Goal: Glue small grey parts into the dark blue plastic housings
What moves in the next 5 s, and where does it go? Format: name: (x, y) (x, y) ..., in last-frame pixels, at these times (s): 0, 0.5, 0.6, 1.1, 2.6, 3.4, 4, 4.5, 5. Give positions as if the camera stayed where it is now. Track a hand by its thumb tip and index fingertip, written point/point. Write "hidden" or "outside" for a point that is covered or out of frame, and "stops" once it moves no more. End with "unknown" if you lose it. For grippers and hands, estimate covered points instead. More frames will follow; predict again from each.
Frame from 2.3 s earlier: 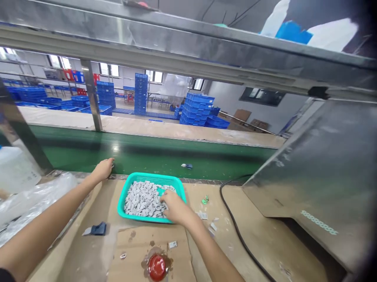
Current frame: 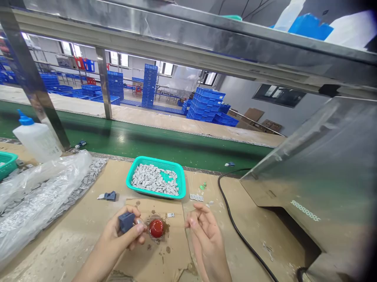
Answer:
dark blue plastic housing: (126, 222) (122, 225) (126, 226) (133, 228) (121, 241) (125, 234) stops
small grey plastic part: (137, 222) (136, 226) (140, 228) (145, 232) (145, 250) (164, 224) (159, 224) (162, 219) (160, 221)
left hand: (145, 219)/(139, 217) (142, 223)/(135, 225) (146, 225)/(139, 227) (153, 231)/(145, 231) (148, 255)/(146, 237) (135, 238)/(140, 220) (136, 238)/(137, 229) (135, 239)/(142, 231) (134, 241)/(139, 233)
right hand: (193, 214)/(194, 206) (205, 217)/(200, 213) (202, 216)/(198, 211) (199, 216)/(196, 209) (155, 251)/(148, 241) (169, 229)/(166, 229) (165, 227)/(162, 226) (166, 223)/(164, 223) (164, 224)/(163, 226)

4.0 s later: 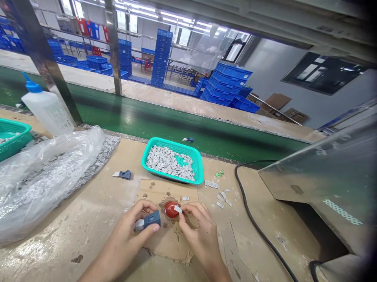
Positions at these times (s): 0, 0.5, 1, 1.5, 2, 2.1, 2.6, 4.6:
dark blue plastic housing: (150, 220) (151, 218) (152, 221) (155, 231) (154, 237) (154, 239) (136, 213) (91, 128)
dark blue plastic housing: (188, 139) (188, 139) (188, 139) (188, 139) (188, 139) (188, 139) (188, 139) outside
small grey plastic part: (178, 209) (183, 205) (180, 206) (169, 229) (163, 232) (162, 234) hidden hidden
left hand: (158, 222)/(158, 212) (156, 222)/(162, 215) (156, 224)/(161, 217) (160, 230)/(164, 223) (160, 237)/(165, 230) (163, 240)/(165, 230) (141, 204)/(133, 192) (149, 280)/(151, 260)
right hand: (185, 213)/(181, 212) (188, 210)/(185, 209) (185, 211)/(184, 212) (179, 232)/(173, 232) (173, 234)/(169, 236) (173, 235)/(168, 236) (179, 228)/(174, 218) unknown

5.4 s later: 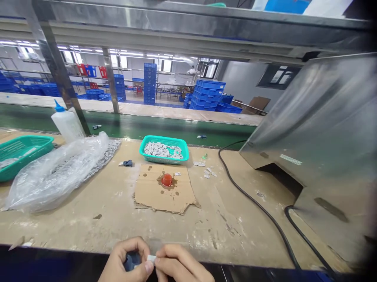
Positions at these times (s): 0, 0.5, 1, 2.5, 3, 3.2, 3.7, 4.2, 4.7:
dark blue plastic housing: (132, 261) (126, 202) (124, 204) (152, 168) (124, 161) (130, 136) (126, 132) (122, 127) (116, 121)
dark blue plastic housing: (201, 136) (201, 136) (201, 136) (201, 136) (201, 136) (201, 136) (201, 136) (157, 107) (119, 139)
small grey plastic part: (151, 259) (174, 181) (168, 177) (157, 173) hidden hidden hidden hidden hidden
left hand: (158, 257)/(147, 266) (133, 203)/(138, 194) (131, 203)/(134, 194) (156, 176)/(156, 171) (126, 156)/(130, 152) (133, 137)/(133, 132) (157, 131)/(157, 129) (157, 128)/(157, 128) (132, 142)/(131, 139)

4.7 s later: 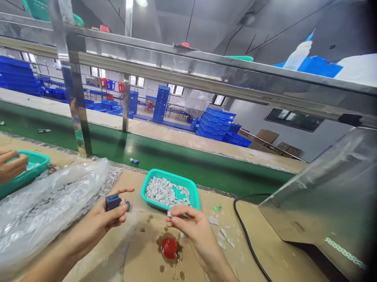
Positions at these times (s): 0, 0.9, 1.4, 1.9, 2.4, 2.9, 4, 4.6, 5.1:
dark blue plastic housing: (114, 202) outside (145, 257) (147, 270) (146, 253) (143, 260) (155, 268) (146, 271) (140, 267)
small grey plastic part: (170, 214) outside (163, 277) (167, 279) (174, 243) (174, 243) (168, 262) (176, 246) (170, 247)
left hand: (131, 198)/(131, 186) (126, 266)/(138, 268) (159, 254)/(164, 261) (163, 272)/(164, 269) (149, 260)/(149, 245) (149, 263)/(143, 252) (158, 263)/(156, 252) (151, 266)/(148, 256) (144, 264)/(141, 254)
right hand: (172, 216)/(172, 214) outside (172, 281)/(165, 281) outside (182, 250)/(175, 250) (182, 250)/(176, 251) (178, 269)/(174, 265) (183, 251)/(180, 254) (176, 254)/(172, 259)

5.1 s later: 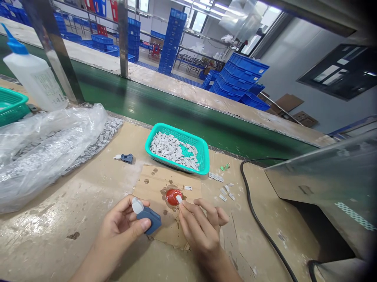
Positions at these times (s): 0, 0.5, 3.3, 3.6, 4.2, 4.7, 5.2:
dark blue plastic housing: (148, 219) (150, 220) (150, 110) (156, 117) (156, 122) stops
dark blue plastic housing: hidden hidden hidden hidden (135, 155) (151, 183) (151, 187)
left hand: (153, 215)/(148, 205) (155, 218)/(150, 210) (155, 108)/(154, 106) (157, 120)/(158, 116) (139, 143)/(141, 141) (170, 191)/(164, 185) (172, 195)/(161, 194)
right hand: (185, 206)/(181, 209) (188, 203)/(185, 212) (197, 158)/(190, 160) (192, 157)/(185, 158) (201, 174)/(194, 167) (176, 197)/(165, 203) (181, 203)/(168, 204)

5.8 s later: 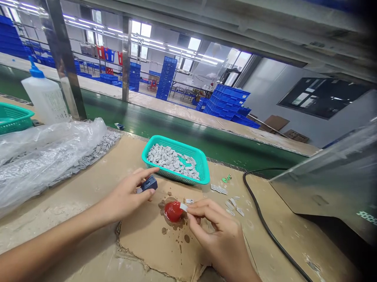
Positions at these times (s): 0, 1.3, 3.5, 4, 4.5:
dark blue plastic housing: (148, 185) (162, 200) (143, 124) stops
white glue bottle with blue nozzle: (46, 99) (46, 99) (46, 99) (61, 99) hidden
left hand: (154, 190)/(161, 168) (164, 204)/(170, 198) (136, 112)/(131, 95) (72, 100)/(54, 89) unknown

